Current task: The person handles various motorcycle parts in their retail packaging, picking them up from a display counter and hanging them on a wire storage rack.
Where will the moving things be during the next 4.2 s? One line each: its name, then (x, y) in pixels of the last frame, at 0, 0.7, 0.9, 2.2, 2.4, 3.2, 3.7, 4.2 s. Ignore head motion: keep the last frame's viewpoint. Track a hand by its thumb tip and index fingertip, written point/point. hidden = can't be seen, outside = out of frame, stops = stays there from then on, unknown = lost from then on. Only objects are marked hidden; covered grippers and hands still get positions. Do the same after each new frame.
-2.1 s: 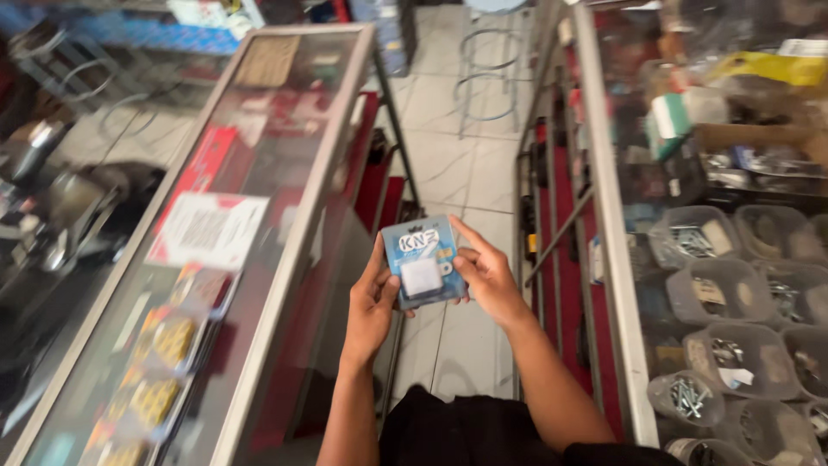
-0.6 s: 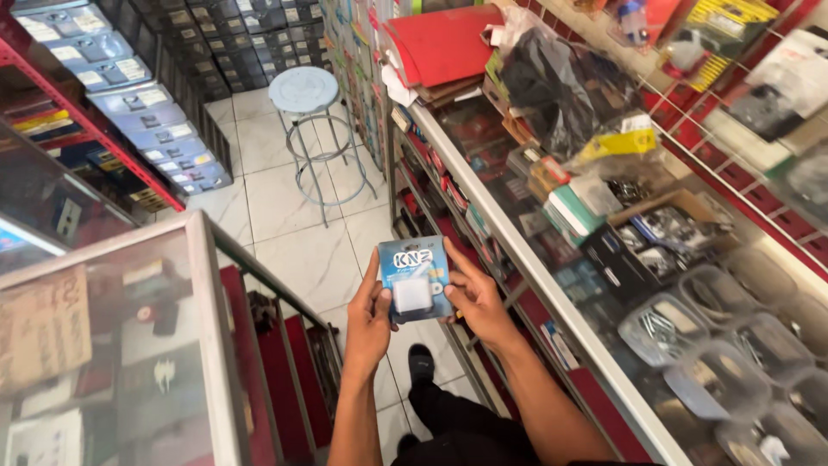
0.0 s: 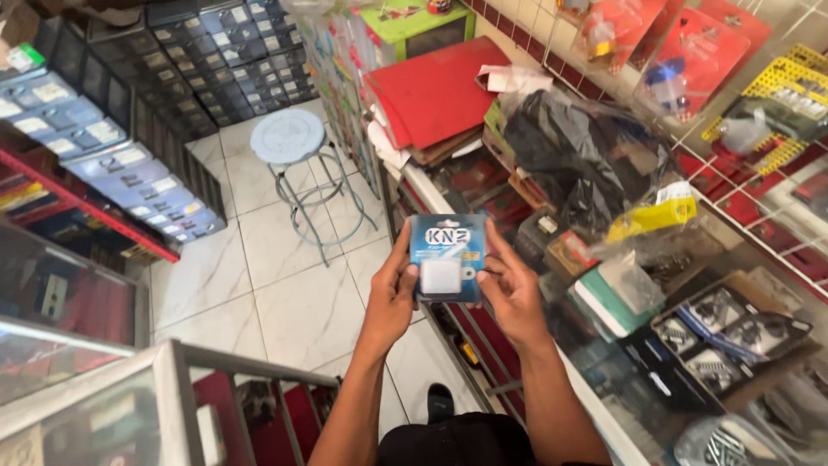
blue KNZ blister pack with white part: (448, 258) (499, 165) (497, 133) outside outside outside outside outside
left hand: (417, 263)/(407, 220) (470, 163)/(471, 130) (467, 124)/(473, 96) outside outside outside outside outside
right hand: (477, 276)/(490, 222) (521, 182)/(550, 143) (517, 158)/(550, 119) (486, 38)/outside (496, 7)/outside outside outside outside

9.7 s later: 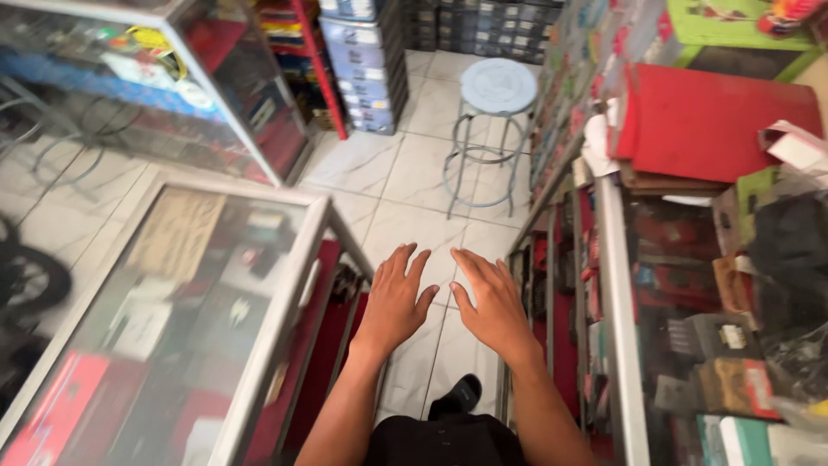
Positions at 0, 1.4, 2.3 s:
left hand: (435, 285)/(426, 249) outside outside
right hand: (454, 283)/(453, 248) outside outside

